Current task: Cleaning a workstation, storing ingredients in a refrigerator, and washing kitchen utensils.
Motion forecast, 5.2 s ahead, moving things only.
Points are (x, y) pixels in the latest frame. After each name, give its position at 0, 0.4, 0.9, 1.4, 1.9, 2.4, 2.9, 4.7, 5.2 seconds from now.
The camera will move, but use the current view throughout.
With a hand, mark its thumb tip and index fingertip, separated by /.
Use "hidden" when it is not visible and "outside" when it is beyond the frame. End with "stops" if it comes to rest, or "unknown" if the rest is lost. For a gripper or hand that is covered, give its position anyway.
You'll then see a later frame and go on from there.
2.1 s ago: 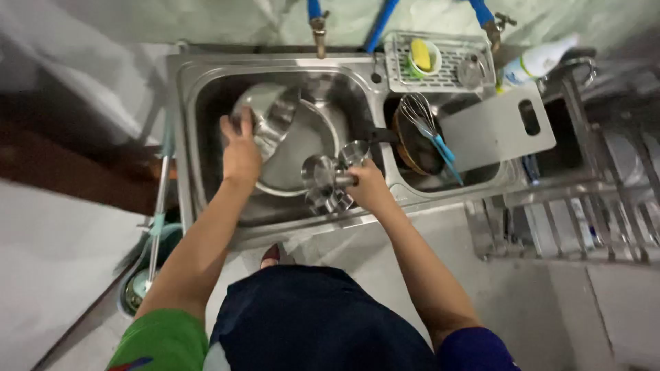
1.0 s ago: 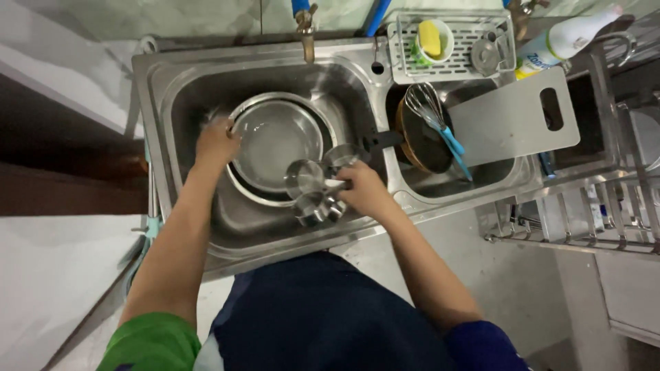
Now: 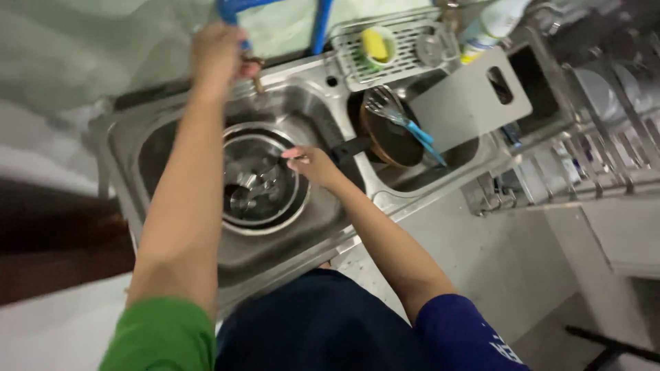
left hand: (235, 34)/(241, 40) (257, 57)/(236, 55) (257, 74)/(248, 42) (213, 61)/(220, 71) (245, 100)/(257, 89) (232, 87)/(264, 90) (268, 104)/(278, 105) unknown
right hand: (290, 164)/(285, 156) (270, 142)/(265, 139) (241, 99)/(243, 115) (248, 77)/(241, 89) (248, 99)/(258, 87) (237, 95)/(239, 97) (267, 77)/(265, 53) unknown

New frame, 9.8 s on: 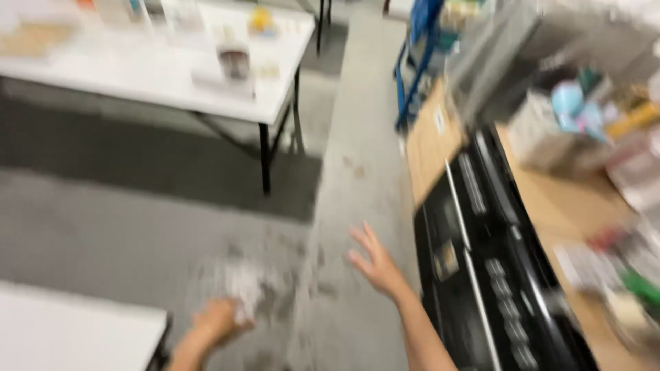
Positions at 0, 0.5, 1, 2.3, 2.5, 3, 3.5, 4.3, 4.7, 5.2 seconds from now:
steel bowl of red sauce: (234, 63) (234, 63) (234, 63) (263, 35) (291, 15) (345, 3) outside outside outside outside
left hand: (255, 314)/(243, 288) (294, 139)/(290, 131) (254, 70)/(252, 70) (248, 18)/(250, 20) outside/(278, 1) outside outside outside outside outside
right hand: (353, 244)/(355, 220) (398, 140)/(396, 140) (304, 39)/(299, 43) (276, 10)/(268, 13) outside outside outside outside outside outside

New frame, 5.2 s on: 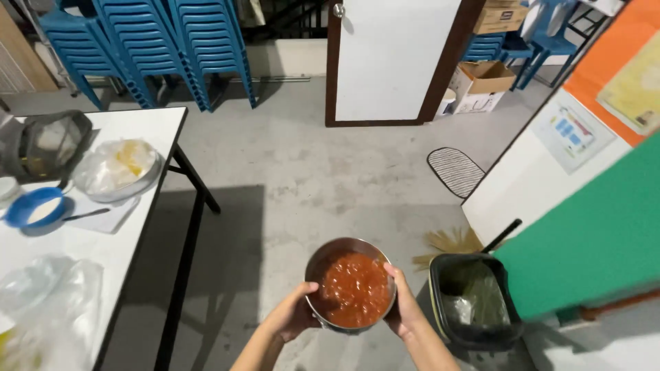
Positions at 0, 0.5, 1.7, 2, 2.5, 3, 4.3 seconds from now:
steel bowl of red sauce: (350, 284) (382, 150) (509, 46) (541, 41) (614, 48) outside outside
left hand: (312, 283)/(327, 285) (358, 140)/(362, 154) (499, 33)/(496, 50) (532, 29)/(529, 45) (610, 30)/(607, 50) outside outside
right hand: (391, 263)/(369, 265) (415, 149)/(400, 151) (532, 44)/(517, 57) (569, 34)/(554, 47) (636, 50)/(620, 61) outside outside

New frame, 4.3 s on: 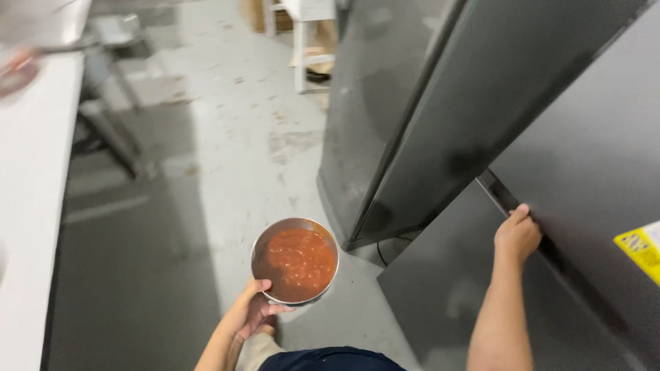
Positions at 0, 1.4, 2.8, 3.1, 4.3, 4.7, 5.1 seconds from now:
steel bowl of red sauce: (295, 261) (388, 224) (491, 276) (499, 272) (486, 268) stops
gray lower refrigerator door: (469, 294) outside outside outside outside outside (431, 326)
left hand: (266, 279)/(276, 265) (360, 227)/(371, 238) (468, 277)/(466, 275) (479, 271)/(468, 264) (402, 340)/(426, 339) (368, 332)/(391, 332) (375, 282)/(401, 267)
right hand: (525, 206)/(512, 216) outside outside outside outside (419, 362)/outside (433, 289)/(467, 310)

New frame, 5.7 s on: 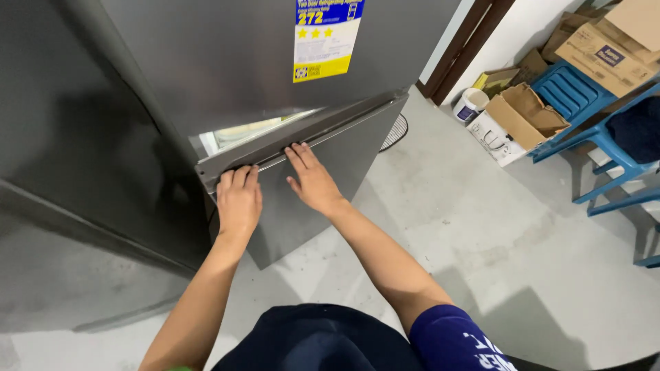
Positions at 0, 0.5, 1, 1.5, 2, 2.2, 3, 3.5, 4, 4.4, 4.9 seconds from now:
gray lower refrigerator door: (304, 180) (296, 172) (373, 127) hidden hidden hidden hidden hidden hidden hidden hidden
left hand: (255, 187)/(255, 168) (271, 178)/(262, 153) (448, 156)/(454, 134) (464, 85)/(459, 67) (471, 25)/(466, 11) (461, 13)/outside outside outside outside outside outside
right hand: (289, 179)/(288, 147) (289, 171)/(291, 132) (497, 163)/(495, 151) (515, 103)/(511, 92) (514, 44)/(510, 36) (510, 33)/(504, 29) outside outside outside outside outside

